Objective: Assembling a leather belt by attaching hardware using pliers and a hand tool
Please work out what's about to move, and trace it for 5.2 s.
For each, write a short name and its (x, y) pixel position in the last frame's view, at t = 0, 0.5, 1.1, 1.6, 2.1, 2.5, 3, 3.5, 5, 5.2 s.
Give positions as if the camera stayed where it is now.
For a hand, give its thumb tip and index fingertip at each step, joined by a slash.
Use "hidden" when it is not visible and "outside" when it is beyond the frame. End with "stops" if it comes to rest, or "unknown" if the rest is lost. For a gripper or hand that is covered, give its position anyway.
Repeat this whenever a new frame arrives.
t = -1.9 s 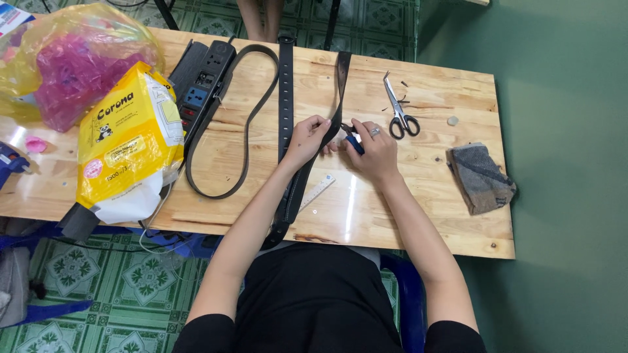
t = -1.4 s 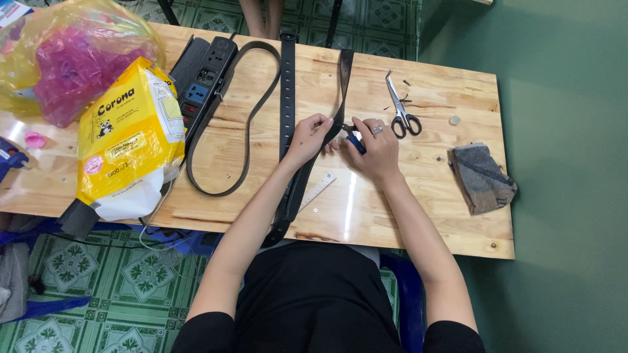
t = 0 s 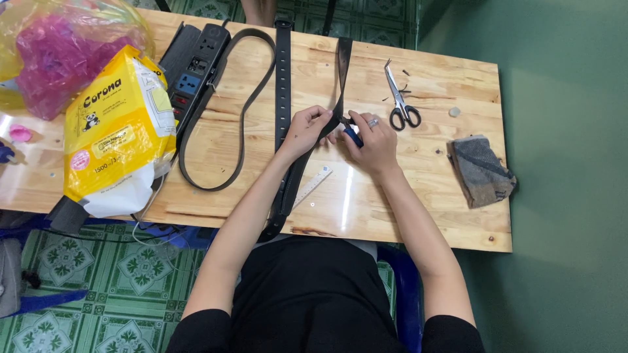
left hand: (333, 112)/(336, 120) (333, 111)/(335, 120) (333, 114)/(335, 120) (333, 113)/(336, 121) (330, 111)/(331, 107) (340, 125)/(326, 87) (337, 124)/(331, 101) (334, 122)/(321, 108) (333, 120)/(322, 105) (339, 121)/(335, 109)

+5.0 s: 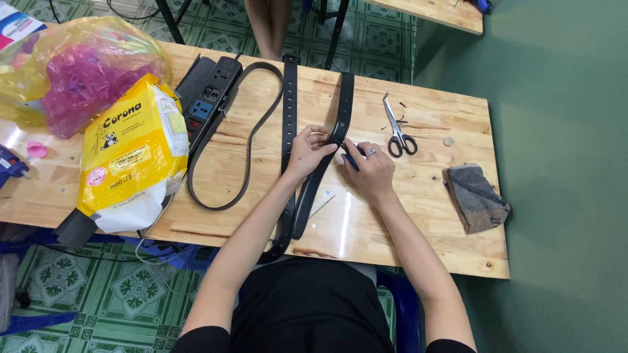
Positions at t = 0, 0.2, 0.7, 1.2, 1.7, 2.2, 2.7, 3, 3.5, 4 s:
black leather belt: (336, 139) (335, 142) (324, 145) (324, 143) (326, 143) (327, 146) (329, 147) (330, 148) (328, 151) (335, 143)
blue-handled pliers: (350, 157) (353, 157) (354, 158) (352, 157) (353, 157) (353, 157) (351, 159) (355, 157) (365, 150) (363, 154)
left hand: (336, 146)/(325, 132) (341, 147)/(337, 137) (322, 124)/(331, 132) (322, 123)/(334, 134) (325, 125)/(335, 135) (329, 131)/(331, 139) (330, 134)/(330, 143) (333, 133)/(333, 145) (339, 149)/(331, 129) (341, 142)/(337, 136)
right hand: (344, 154)/(346, 141) (345, 154)/(346, 141) (347, 153)/(349, 140) (347, 154)/(348, 142) (345, 154)/(348, 142) (346, 155)/(348, 142) (345, 157)/(345, 144) (347, 154)/(349, 141) (359, 148)/(361, 130) (363, 152)/(358, 136)

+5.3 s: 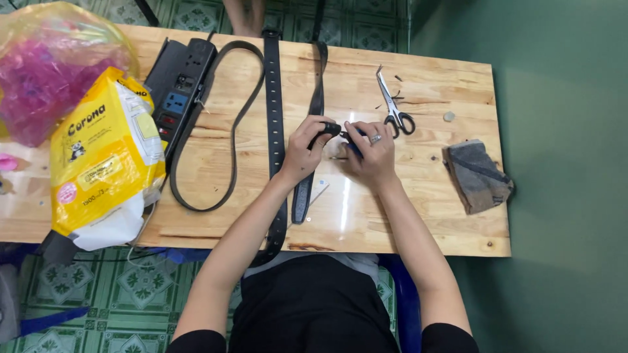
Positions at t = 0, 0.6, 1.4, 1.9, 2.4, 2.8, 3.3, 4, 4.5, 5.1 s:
black leather belt: (327, 129) (331, 131) (331, 132) (330, 142) (332, 138) stops
left hand: (332, 129)/(332, 133) (335, 133)/(333, 137) (334, 135)/(332, 137) (337, 143)/(333, 144) stops

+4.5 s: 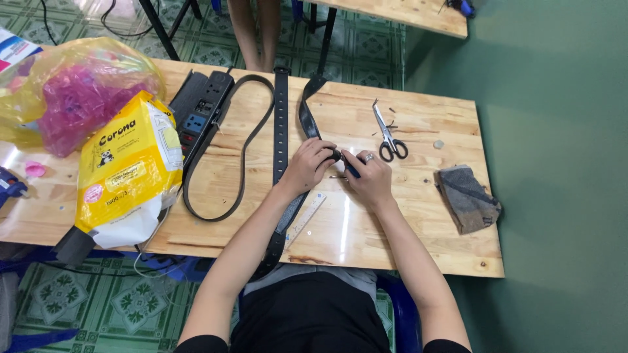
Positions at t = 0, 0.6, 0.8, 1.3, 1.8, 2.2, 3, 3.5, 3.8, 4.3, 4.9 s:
black leather belt: (332, 155) (330, 155) (330, 155) (332, 155) (330, 156) (330, 157) (304, 153) stops
blue-handled pliers: (351, 167) (354, 166) (351, 166) (353, 166) (350, 167) (355, 164) (361, 162) (361, 160) (371, 157) stops
left hand: (336, 159)/(332, 157) (337, 159)/(333, 155) (336, 159)/(332, 155) (336, 159)/(332, 156) (336, 160)/(331, 157) (336, 161)/(331, 159) (301, 134)/(301, 146) (295, 133)/(303, 139) (296, 133)/(303, 137) (296, 134)/(301, 139) (297, 136)/(298, 140)
right hand: (347, 167)/(343, 153) (346, 162)/(344, 151) (343, 164)/(342, 153) (348, 162)/(345, 152) (344, 165)/(342, 154) (350, 161)/(348, 151) (357, 157)/(356, 147) (356, 157)/(357, 144) (364, 154)/(368, 142) (364, 160)/(367, 149) (359, 161)/(365, 150)

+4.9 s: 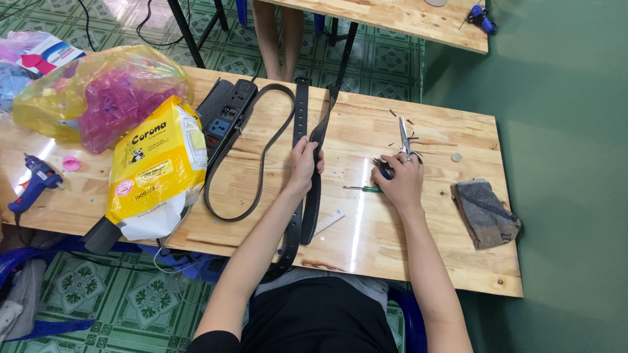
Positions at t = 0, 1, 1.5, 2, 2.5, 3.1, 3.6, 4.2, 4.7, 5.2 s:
black leather belt: (317, 161) (332, 156) (346, 161) (348, 165) (345, 167) stops
small green-handled screwdriver: (364, 188) (372, 176) (372, 172) (369, 171) (368, 171) (364, 174) (366, 167) stops
left hand: (316, 143)/(317, 147) (339, 154)/(340, 149) (350, 166)/(349, 158) (351, 172)/(352, 164) (347, 172)/(351, 162) (346, 170)/(351, 155) (344, 167)/(349, 153) stops
right hand: (376, 169)/(382, 159) (365, 175)/(364, 173) (366, 168)/(367, 168) (367, 168)/(367, 172) (362, 170)/(360, 171) (357, 176)/(358, 161) (369, 168)/(368, 167) (362, 169)/(363, 167) stops

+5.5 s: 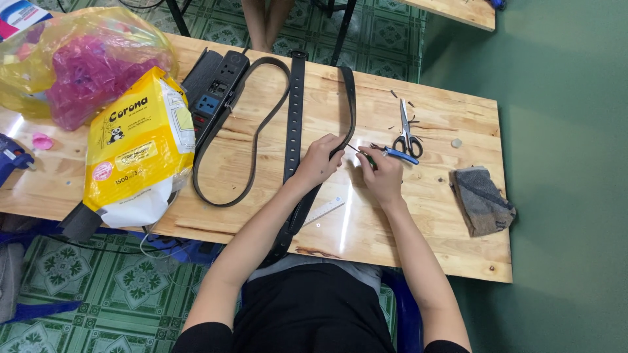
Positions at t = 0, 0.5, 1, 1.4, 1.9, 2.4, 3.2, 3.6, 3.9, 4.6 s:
left hand: (341, 150)/(347, 136) (339, 138)/(345, 142) (342, 147)/(343, 142) (338, 142)/(340, 140) (343, 144)/(342, 139) (343, 149)/(344, 145) (339, 147)/(341, 142) stops

